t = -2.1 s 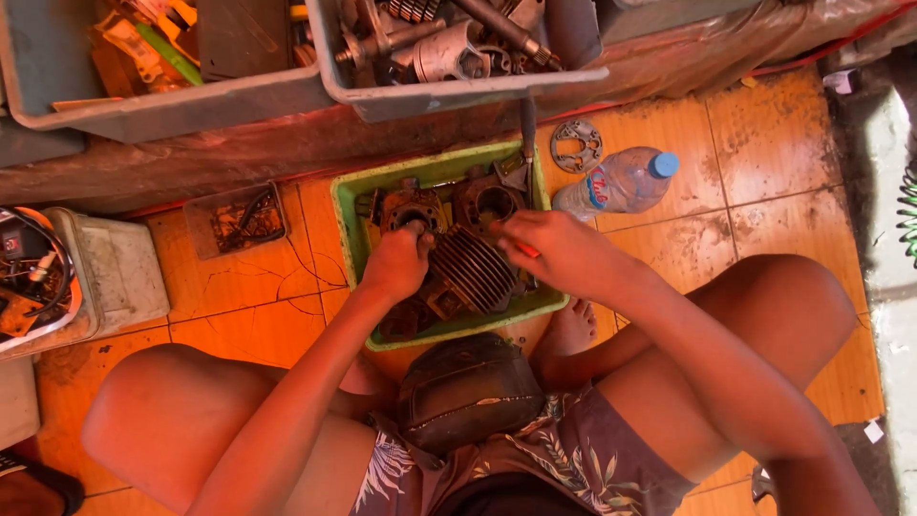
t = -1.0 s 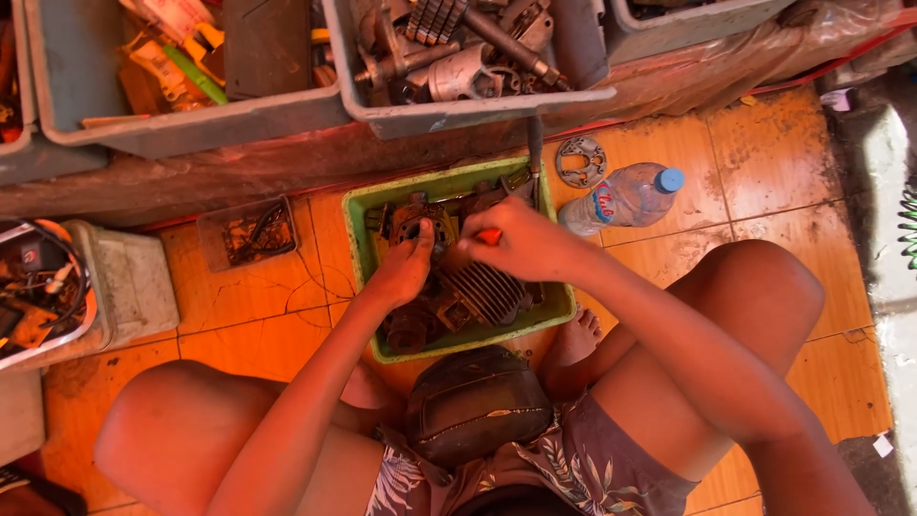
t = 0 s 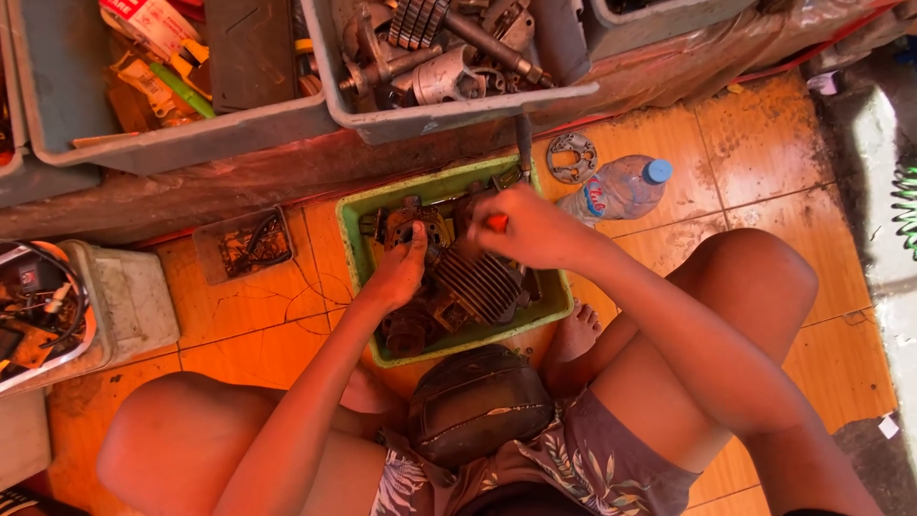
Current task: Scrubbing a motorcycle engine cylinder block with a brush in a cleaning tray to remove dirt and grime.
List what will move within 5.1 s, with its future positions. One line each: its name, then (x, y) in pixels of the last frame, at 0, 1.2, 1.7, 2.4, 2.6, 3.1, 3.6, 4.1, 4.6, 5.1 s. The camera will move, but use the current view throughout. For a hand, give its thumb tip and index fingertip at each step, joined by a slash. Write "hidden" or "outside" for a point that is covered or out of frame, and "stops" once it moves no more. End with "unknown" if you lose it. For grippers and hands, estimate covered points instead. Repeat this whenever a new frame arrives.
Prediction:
brush with orange-red handle: (483, 234) (530, 262) (555, 264) (532, 329) (549, 277) (519, 313) (501, 339) (529, 295) (535, 275) (515, 310)
right hand: (478, 233)/(473, 223) (532, 267)/(523, 269) (552, 273)/(550, 270) (530, 338)/(524, 343) (550, 285)/(551, 278) (526, 322)/(525, 326) (510, 353)/(513, 358) (542, 315)/(536, 317) (540, 293)/(537, 291) (517, 322)/(518, 326)

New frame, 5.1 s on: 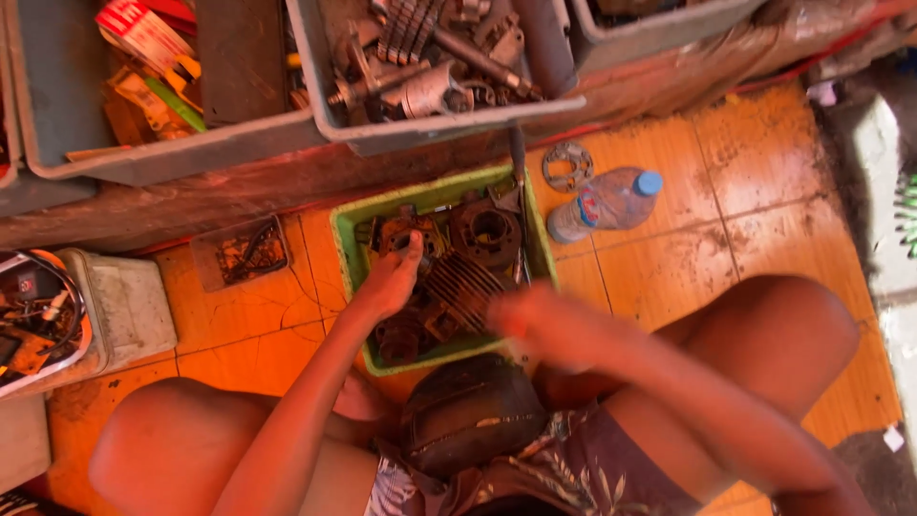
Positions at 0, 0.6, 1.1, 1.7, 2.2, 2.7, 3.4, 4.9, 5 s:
brush with orange-red handle: (504, 318) (506, 256) (478, 329) (479, 313) (457, 306) (461, 255) (473, 213) (500, 287) (511, 346)
left hand: (413, 235)/(418, 272) (414, 231)/(414, 258) (408, 233)/(409, 257) (414, 234)/(413, 263) (415, 240)/(418, 272) (405, 239)/(426, 284) (400, 237)/(418, 281) (410, 239)/(412, 292) (415, 240)/(400, 290)
right hand: (506, 330)/(508, 334) (521, 267)/(512, 267) (476, 339)/(483, 350) (480, 312)/(475, 311) (454, 311)/(457, 315) (458, 260)/(459, 261) (466, 211)/(465, 208) (480, 283)/(473, 311) (495, 355)/(489, 381)

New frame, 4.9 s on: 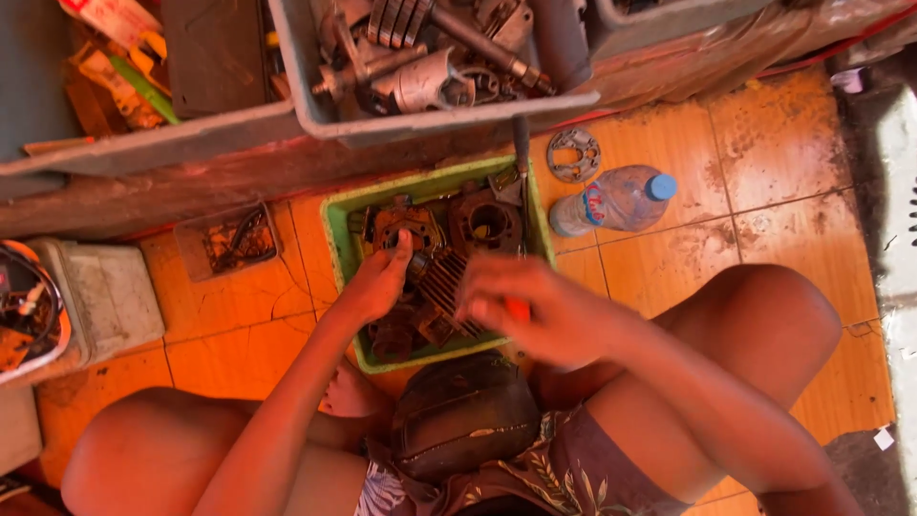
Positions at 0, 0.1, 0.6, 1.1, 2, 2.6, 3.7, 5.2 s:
brush with orange-red handle: (496, 307) (507, 383) hidden hidden hidden (533, 296) (480, 238) (559, 310)
finned engine cylinder block: (446, 292) (460, 295) (455, 288) (456, 286) (457, 306) (456, 301) (451, 297) (465, 299)
left hand: (399, 234)/(402, 288) (404, 235)/(388, 286) (391, 227)/(409, 259) (393, 226)/(410, 254) (389, 252)/(405, 284) (401, 245)/(391, 291) (395, 244)/(410, 287) (424, 238)/(408, 250)
right hand: (473, 303)/(465, 331) (488, 395)/(482, 420) (690, 480)/outside (580, 370)/(526, 398) (727, 465)/(571, 487) (510, 252)/(461, 242) (472, 246)/(475, 227) (546, 323)/(543, 315)

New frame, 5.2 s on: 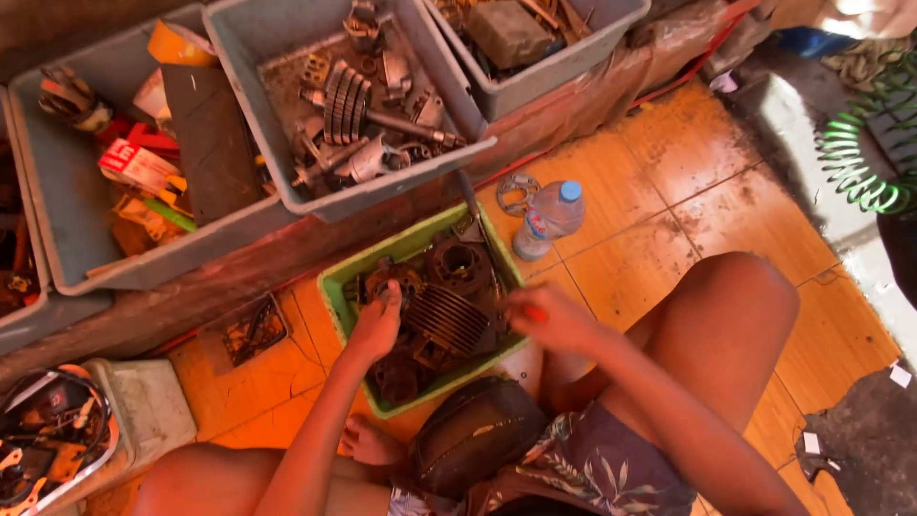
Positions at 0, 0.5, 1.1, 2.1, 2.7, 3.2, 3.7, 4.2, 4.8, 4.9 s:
brush with orange-red handle: (520, 311) (479, 364) (502, 327) (486, 361) (500, 341) (487, 376) (510, 324) (498, 326) (506, 328) (501, 345)
right hand: (510, 323)/(509, 319) (476, 371)/(476, 373) (497, 331)/(490, 332) (481, 369)/(476, 368) (496, 350)/(489, 354) (482, 391)/(479, 383) (504, 332)/(497, 326) (503, 333)/(486, 322) (501, 334)/(495, 326) (498, 355)/(489, 352)

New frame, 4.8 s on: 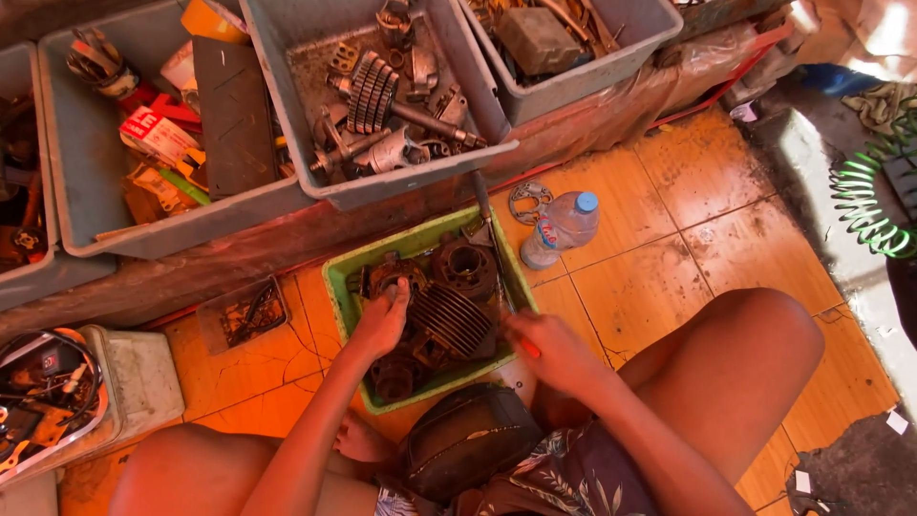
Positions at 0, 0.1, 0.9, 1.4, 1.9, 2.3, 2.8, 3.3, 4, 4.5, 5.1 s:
brush with orange-red handle: (516, 335) (509, 352) (480, 312) (447, 291) (425, 302) (427, 274) (407, 287) (410, 303) (415, 286) (408, 325) (404, 309)
finned engine cylinder block: (449, 322) (445, 322) (442, 325) (444, 330) (444, 336) (441, 334) (445, 334) (447, 343) (449, 334) (448, 355) (447, 347)
left hand: (406, 277)/(395, 290) (404, 275)/(393, 290) (407, 273)/(397, 290) (403, 278)/(397, 296) (380, 277)/(397, 302) (359, 284)/(389, 306) (362, 282)/(380, 293) (363, 281)/(396, 297) (373, 287)/(399, 312) (376, 289)/(404, 316) (370, 286)/(403, 320)
right hand: (510, 341)/(504, 333) (506, 361)/(496, 359) (479, 320)/(471, 312) (450, 301)/(462, 309) (417, 311)/(416, 318) (424, 279)/(422, 276) (404, 287)/(406, 291) (409, 315)/(400, 317) (421, 287)/(423, 292) (401, 335)/(395, 333) (401, 314)/(391, 317)

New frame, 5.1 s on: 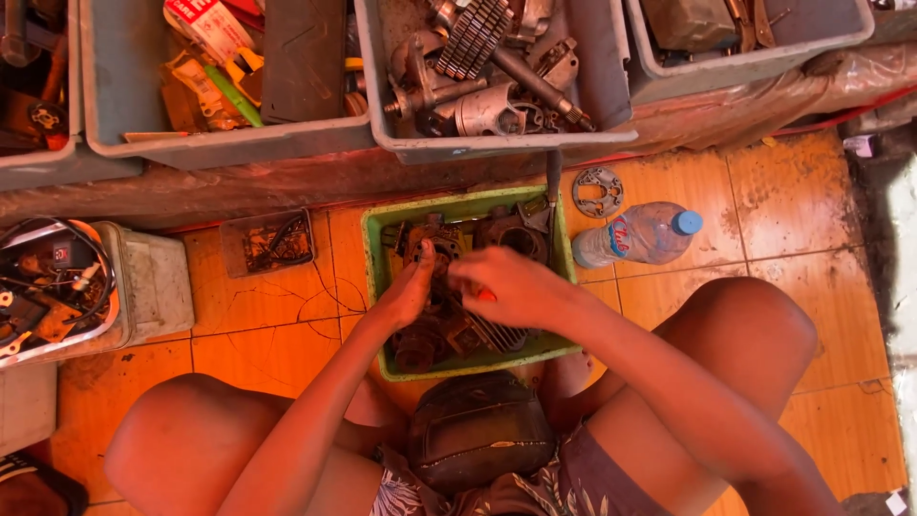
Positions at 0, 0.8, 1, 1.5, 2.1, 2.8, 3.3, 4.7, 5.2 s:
brush with orange-red handle: (470, 291) (471, 288) (483, 248) (478, 248) (487, 249) (469, 278) (462, 276) (483, 252) (503, 294)
finned engine cylinder block: (489, 324) (488, 327) (489, 311) (487, 310) (488, 313) (494, 316) (486, 320) (482, 312) (471, 307)
left hand: (423, 244)/(445, 282) (420, 248)/(438, 280) (420, 247)/(442, 285) (421, 243)/(432, 297) (414, 230)/(444, 263) (421, 226)/(430, 238) (411, 216)/(432, 231) (432, 216)/(442, 260) (454, 268)/(428, 271)
right hand: (466, 296)/(453, 294) (468, 298)/(454, 294) (489, 254)/(472, 238) (472, 253)/(451, 240) (486, 258)/(472, 241) (462, 280)/(444, 274) (456, 283)/(441, 276) (477, 262)/(466, 247) (472, 312)/(501, 280)

